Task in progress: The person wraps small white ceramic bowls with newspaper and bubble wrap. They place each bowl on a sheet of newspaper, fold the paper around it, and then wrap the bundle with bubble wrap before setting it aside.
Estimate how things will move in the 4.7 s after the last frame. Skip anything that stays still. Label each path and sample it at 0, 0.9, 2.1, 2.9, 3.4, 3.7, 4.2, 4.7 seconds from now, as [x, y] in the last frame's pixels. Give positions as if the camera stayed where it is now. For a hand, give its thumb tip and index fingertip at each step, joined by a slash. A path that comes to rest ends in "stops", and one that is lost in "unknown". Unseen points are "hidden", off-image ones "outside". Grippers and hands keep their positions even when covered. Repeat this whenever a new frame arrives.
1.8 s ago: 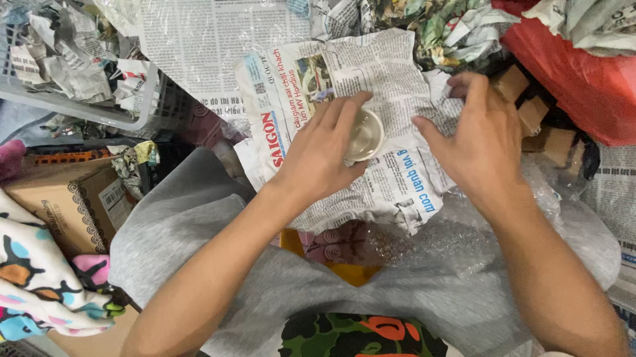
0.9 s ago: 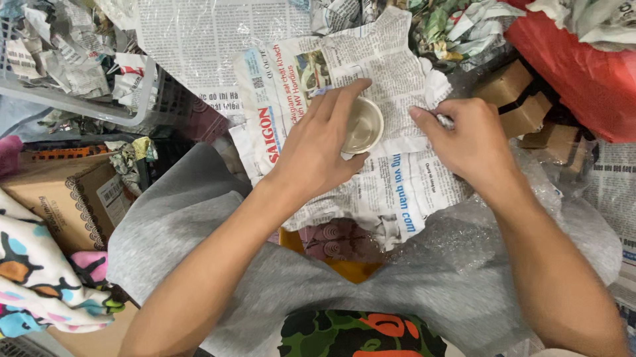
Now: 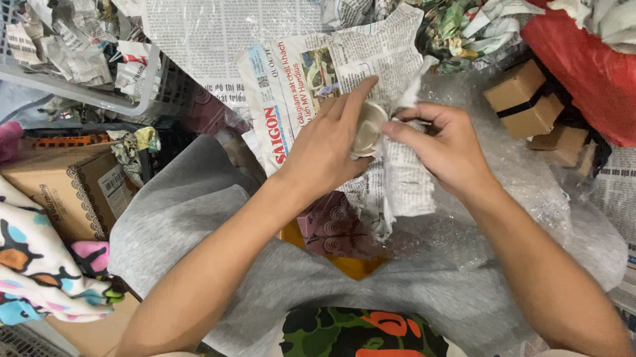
newspaper sheet with red SAIGON masthead: [383, 144] [341, 143] [305, 112] [346, 155] [356, 142] [349, 153] [353, 149] [342, 154]
left hand: [367, 166]/[370, 77] [356, 143]/[389, 31] [371, 159]/[386, 143] [341, 124]/[361, 101] [345, 143]/[357, 121] [349, 129]/[358, 121] [344, 119]/[360, 81] [358, 139]/[321, 113]
right hand: [388, 127]/[387, 119] [372, 164]/[377, 147] [377, 141]/[364, 93] [381, 130]/[376, 115] [360, 158]/[368, 118] [370, 137]/[369, 124] [370, 129]/[366, 99] [381, 129]/[367, 104]

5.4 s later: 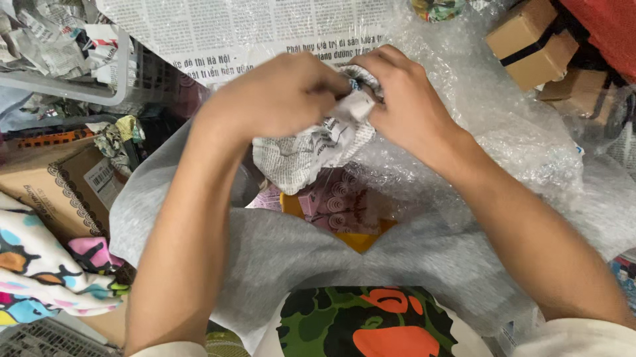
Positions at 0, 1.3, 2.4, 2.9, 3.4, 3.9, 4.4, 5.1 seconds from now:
newspaper sheet with red SAIGON masthead: [323, 129] [325, 122] [340, 82] [347, 92] [347, 104] [345, 111] [347, 113] [347, 97]
left hand: [325, 103]/[337, 108] [274, 83]/[312, 53] [362, 125]/[352, 75] [359, 128]/[337, 114] [335, 106]/[300, 31] [328, 110]/[337, 85] [348, 106]/[343, 79] [335, 92]/[339, 68]
right hand: [360, 102]/[353, 60] [370, 138]/[367, 118] [383, 102]/[377, 88] [372, 134]/[365, 114] [359, 141]/[365, 88] [354, 127]/[346, 95] [358, 129]/[361, 105] [340, 143]/[343, 109]

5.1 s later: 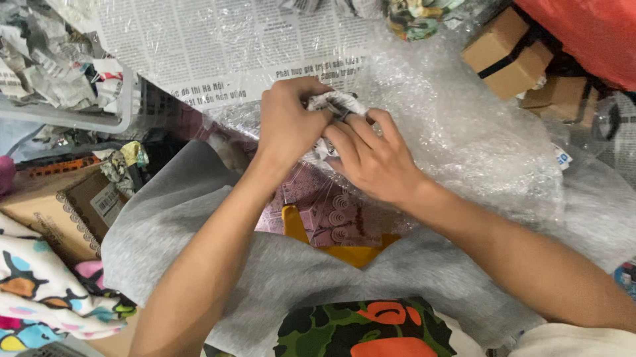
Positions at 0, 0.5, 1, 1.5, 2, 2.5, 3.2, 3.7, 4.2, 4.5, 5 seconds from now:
newspaper sheet with red SAIGON masthead: [334, 112] [337, 104] [370, 119] [386, 127] [378, 128] [394, 143] [405, 83] [395, 78] [422, 102] [453, 128] [424, 117]
left hand: [323, 108]/[325, 85] [319, 67]/[344, 54] [368, 74]/[357, 87] [385, 78]/[385, 100] [371, 72]/[368, 109] [419, 155]/[402, 133] [435, 146]/[401, 23] [427, 122]/[408, 46] [446, 159]/[435, 53] [460, 191]/[485, 62] [430, 182]/[437, 8]
right hand: [331, 157]/[330, 125] [347, 127]/[341, 101] [381, 78]/[378, 68] [410, 49]/[365, 57] [390, 60]/[350, 88] [391, 73]/[370, 97] [414, 63]/[393, 37] outside outside outside [539, 65]/[562, 62]

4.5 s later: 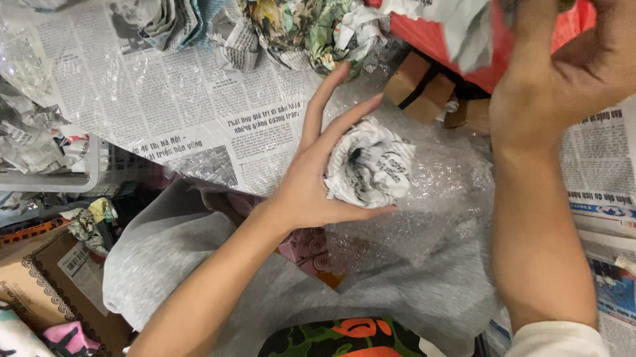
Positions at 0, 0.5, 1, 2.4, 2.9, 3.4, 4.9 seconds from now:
newspaper sheet with red SAIGON masthead: [368, 164] [337, 160] [332, 209] hidden hidden hidden [331, 165]
newspaper sheet with blue headline and red letters: [462, 28] [403, 71] [386, 139] [307, 164] [290, 166] [259, 142] [349, 178]
left hand: [389, 214]/[375, 112] [361, 210]/[319, 83] [318, 226]/[347, 161] [326, 217]/[330, 184] [324, 213]/[327, 179] [318, 192]/[315, 154] [365, 207]/[308, 125]
right hand: [538, 2]/outside [411, 112]/[422, 110] [452, 117]/[455, 112] [369, 57]/[365, 59] [347, 93]/[342, 71] [304, 206]/[336, 80] [324, 155]/[326, 100]

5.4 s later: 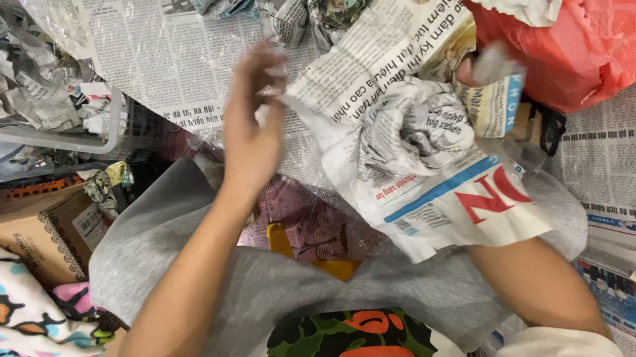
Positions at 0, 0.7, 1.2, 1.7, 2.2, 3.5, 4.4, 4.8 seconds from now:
newspaper sheet with red SAIGON masthead: [417, 127] [365, 154] [338, 127] [362, 161] [364, 171] hidden hidden hidden
newspaper sheet with blue headline and red letters: [417, 159] [419, 181] [405, 126] [383, 123] [372, 144] [360, 165] [348, 132] [365, 119]
left hand: [284, 99]/[272, 52] [385, 190]/[363, 117] [361, 158]/[321, 128] [381, 197]/[341, 81] [392, 203]/[370, 100] [344, 107]/[325, 111] [320, 88]/[338, 109] [303, 88]/[340, 82]
right hand: [403, 135]/[407, 83] [376, 165]/[374, 115] [361, 185]/[357, 139] [378, 119]/[374, 97] [372, 136]/[374, 107] [364, 151]/[371, 151] [369, 108]/[367, 82] [346, 141]/[370, 75]

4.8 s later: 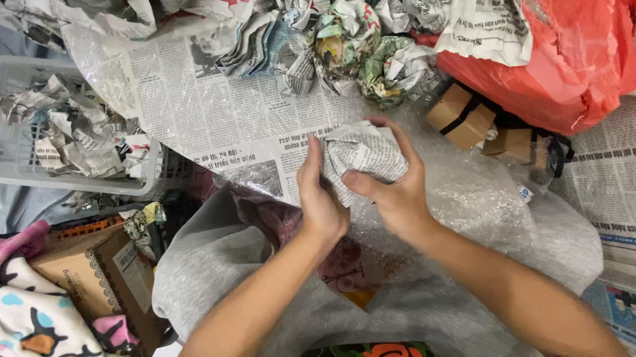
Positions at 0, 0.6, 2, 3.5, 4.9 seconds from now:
newspaper sheet with blue headline and red letters: [362, 159] [359, 169] [359, 173] [315, 144] outside
left hand: [306, 138]/[338, 129] [341, 139]/[345, 143] [350, 143]/[350, 163] [342, 179]/[306, 81] [307, 131]/[294, 107]
right hand: [345, 180]/[364, 121] [369, 143]/[358, 135] [368, 147]/[361, 139] [337, 176]/[328, 141] [420, 3]/outside

